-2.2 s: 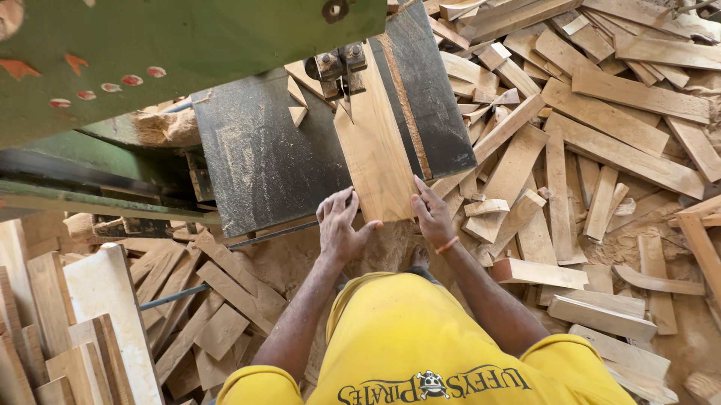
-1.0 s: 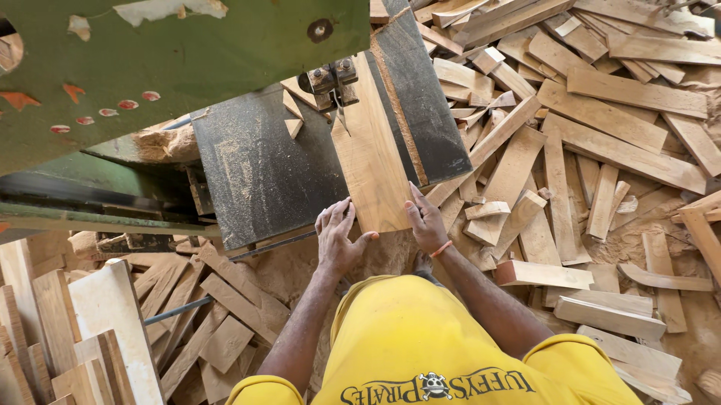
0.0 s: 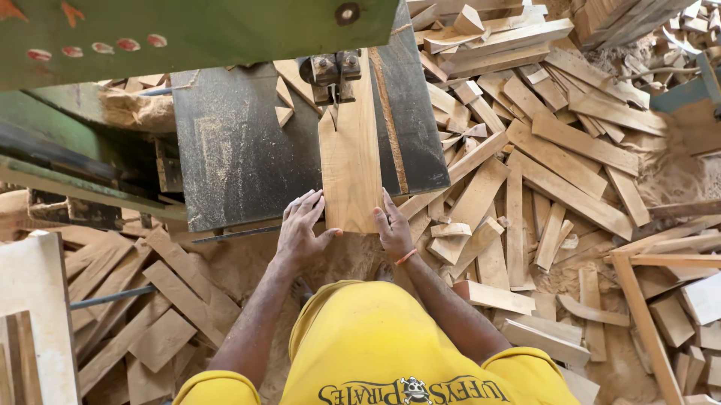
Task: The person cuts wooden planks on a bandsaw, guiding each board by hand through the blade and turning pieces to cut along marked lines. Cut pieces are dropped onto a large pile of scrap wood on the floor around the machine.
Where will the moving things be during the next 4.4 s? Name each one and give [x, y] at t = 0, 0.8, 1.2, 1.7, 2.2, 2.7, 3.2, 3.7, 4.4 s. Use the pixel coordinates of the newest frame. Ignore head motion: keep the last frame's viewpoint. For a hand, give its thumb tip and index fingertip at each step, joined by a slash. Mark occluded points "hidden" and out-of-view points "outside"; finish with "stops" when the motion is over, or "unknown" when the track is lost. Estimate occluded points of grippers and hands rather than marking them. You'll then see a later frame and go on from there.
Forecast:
left hand: [343, 232]/[320, 195] [351, 230]/[326, 196] [355, 230]/[329, 199] [355, 228]/[328, 198] [352, 229]/[327, 199] [357, 225]/[329, 196] [361, 226]/[335, 198] [366, 221]/[337, 195] [371, 216]/[343, 189]
right hand: [376, 210]/[381, 189] [382, 203]/[387, 184] [386, 202]/[389, 182] [385, 198]/[388, 181] [383, 202]/[388, 183] [387, 195]/[390, 181] [391, 204]/[397, 187] [392, 207]/[399, 187] [394, 195]/[404, 180]

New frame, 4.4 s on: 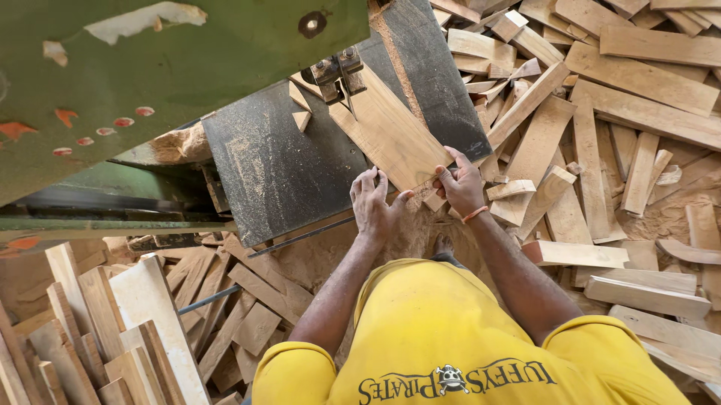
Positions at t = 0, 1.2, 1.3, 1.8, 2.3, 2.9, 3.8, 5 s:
light wooden plank with curved edge: [381, 121] [375, 116] [374, 114] [370, 106] [366, 94] [393, 104] [384, 95] [383, 88]
left hand: [414, 194]/[380, 171] [412, 180]/[378, 165] [411, 177]/[377, 162] [408, 160]/[373, 148] [404, 143]/[370, 135] [396, 193]/[376, 173] [376, 179]/[361, 160] [375, 174]/[359, 155]
right hand: [436, 166]/[444, 147] [426, 156]/[436, 126] [425, 152]/[435, 123] [420, 134]/[429, 106] [413, 120]/[420, 92] [422, 188]/[441, 164] [405, 182]/[427, 147] [405, 178]/[424, 144]

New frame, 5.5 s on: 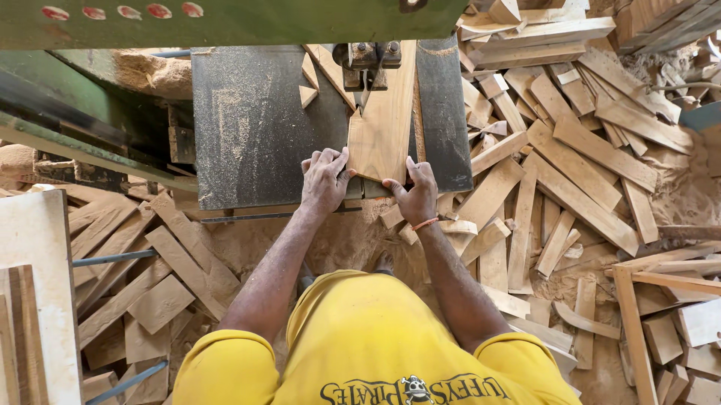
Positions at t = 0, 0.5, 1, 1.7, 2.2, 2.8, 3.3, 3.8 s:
light wooden plank with curved edge: [384, 101] [385, 105] [383, 106] [377, 106] [373, 110] [372, 108] stops
left hand: [355, 171]/[345, 149] [356, 172]/[345, 151] [355, 165]/[345, 144] [354, 158]/[343, 137] [352, 152]/[340, 132] [351, 144]/[337, 124] [351, 137]/[337, 115] [347, 129]/[339, 111]
right hand: [383, 182]/[409, 157] [384, 181]/[410, 155] [385, 172]/[410, 147] [383, 161]/[408, 135] [380, 155]/[402, 130] [377, 146]/[401, 121] [376, 137]/[399, 112] [374, 131]/[397, 105]

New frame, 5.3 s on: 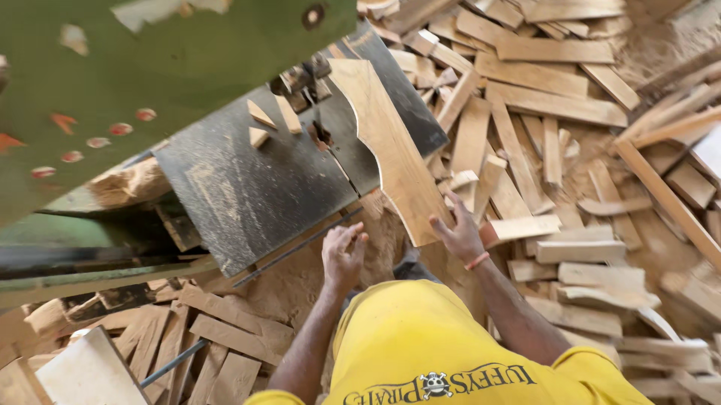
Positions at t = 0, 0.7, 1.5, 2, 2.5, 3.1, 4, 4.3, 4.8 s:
light wooden plank with curved edge: [390, 146] [408, 217] [345, 222] [343, 218] [344, 221] [343, 224] [340, 216] [340, 212] [336, 204]
left hand: [365, 237]/[361, 227] [310, 183]/[305, 181] [321, 180]/[300, 165] [320, 177]/[301, 160] [321, 175]/[300, 160] [319, 176]/[299, 162] [314, 170]/[294, 157] [310, 165]/[290, 153] [306, 157]/[287, 144]
right hand: [429, 221]/[445, 193] [452, 268]/[449, 238] [387, 293]/[386, 261] [383, 292]/[382, 259] [383, 290]/[381, 260] [386, 284]/[386, 263] [387, 270]/[385, 251] [384, 266]/[383, 246] [381, 257]/[379, 239]

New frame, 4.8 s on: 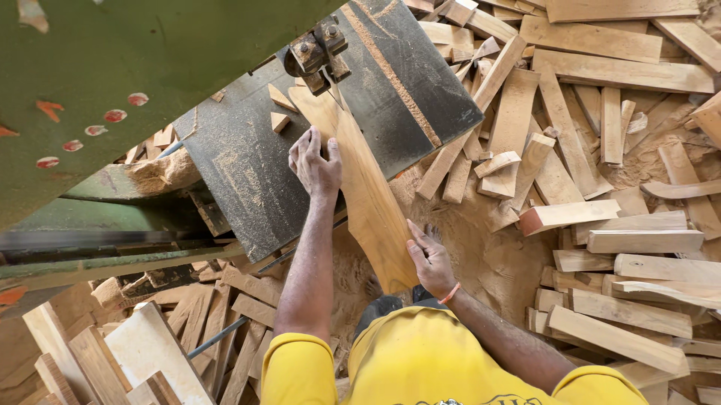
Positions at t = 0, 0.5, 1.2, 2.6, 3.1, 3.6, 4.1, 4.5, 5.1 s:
light wooden plank with curved edge: [363, 188] [362, 176] [359, 166] [357, 162] [354, 158] [350, 150] [347, 146] [343, 143] [331, 134]
left hand: [332, 141]/[312, 128] [332, 131]/[310, 119] [328, 122]/[306, 111] [318, 118]/[297, 108] [312, 110]/[289, 101] [305, 103]/[282, 95] [301, 100]/[282, 92] [295, 95]/[284, 94] [338, 159]/[308, 146]
right hand: [410, 244]/[408, 224] [409, 232]/[407, 214] [409, 219]/[407, 199] [408, 208]/[406, 191] [401, 198]/[399, 181] [396, 191]/[393, 174] [393, 182]/[391, 169] [390, 173]/[395, 178] [383, 162]/[393, 174]

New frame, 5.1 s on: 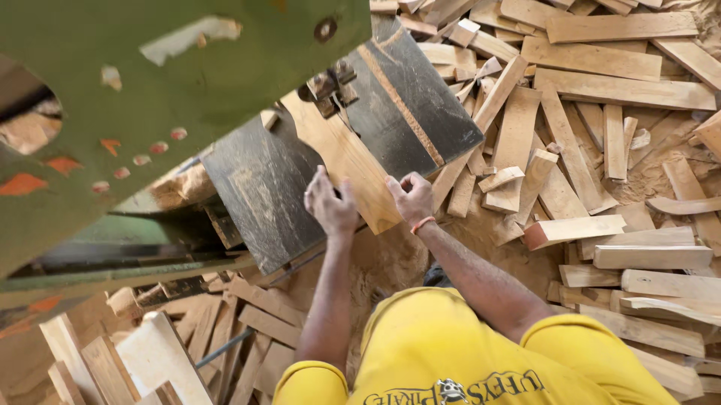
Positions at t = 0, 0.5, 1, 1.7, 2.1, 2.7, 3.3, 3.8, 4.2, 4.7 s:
light wooden plank with curved edge: [339, 152] [345, 150] [343, 147] [340, 136] [337, 133] [337, 130] [338, 128] [337, 129] [335, 128] [329, 122]
left hand: [345, 176]/[317, 163] [357, 180]/[328, 169] [352, 172]/[325, 161] [346, 157]/[320, 147] [341, 152]/[315, 142] [335, 144]/[308, 135] [328, 136]/[301, 127] [322, 130]/[295, 120] [316, 122]/[288, 113] [312, 117]/[294, 106]
right hand: [389, 179]/[398, 190] [414, 208]/[410, 192] [412, 202]/[408, 186] [405, 185]/[401, 173] [397, 177]/[396, 174] [392, 168]/[391, 165] [386, 159]/[386, 157] [380, 152]/[380, 150] [375, 146]/[375, 143] [365, 134]/[366, 130]

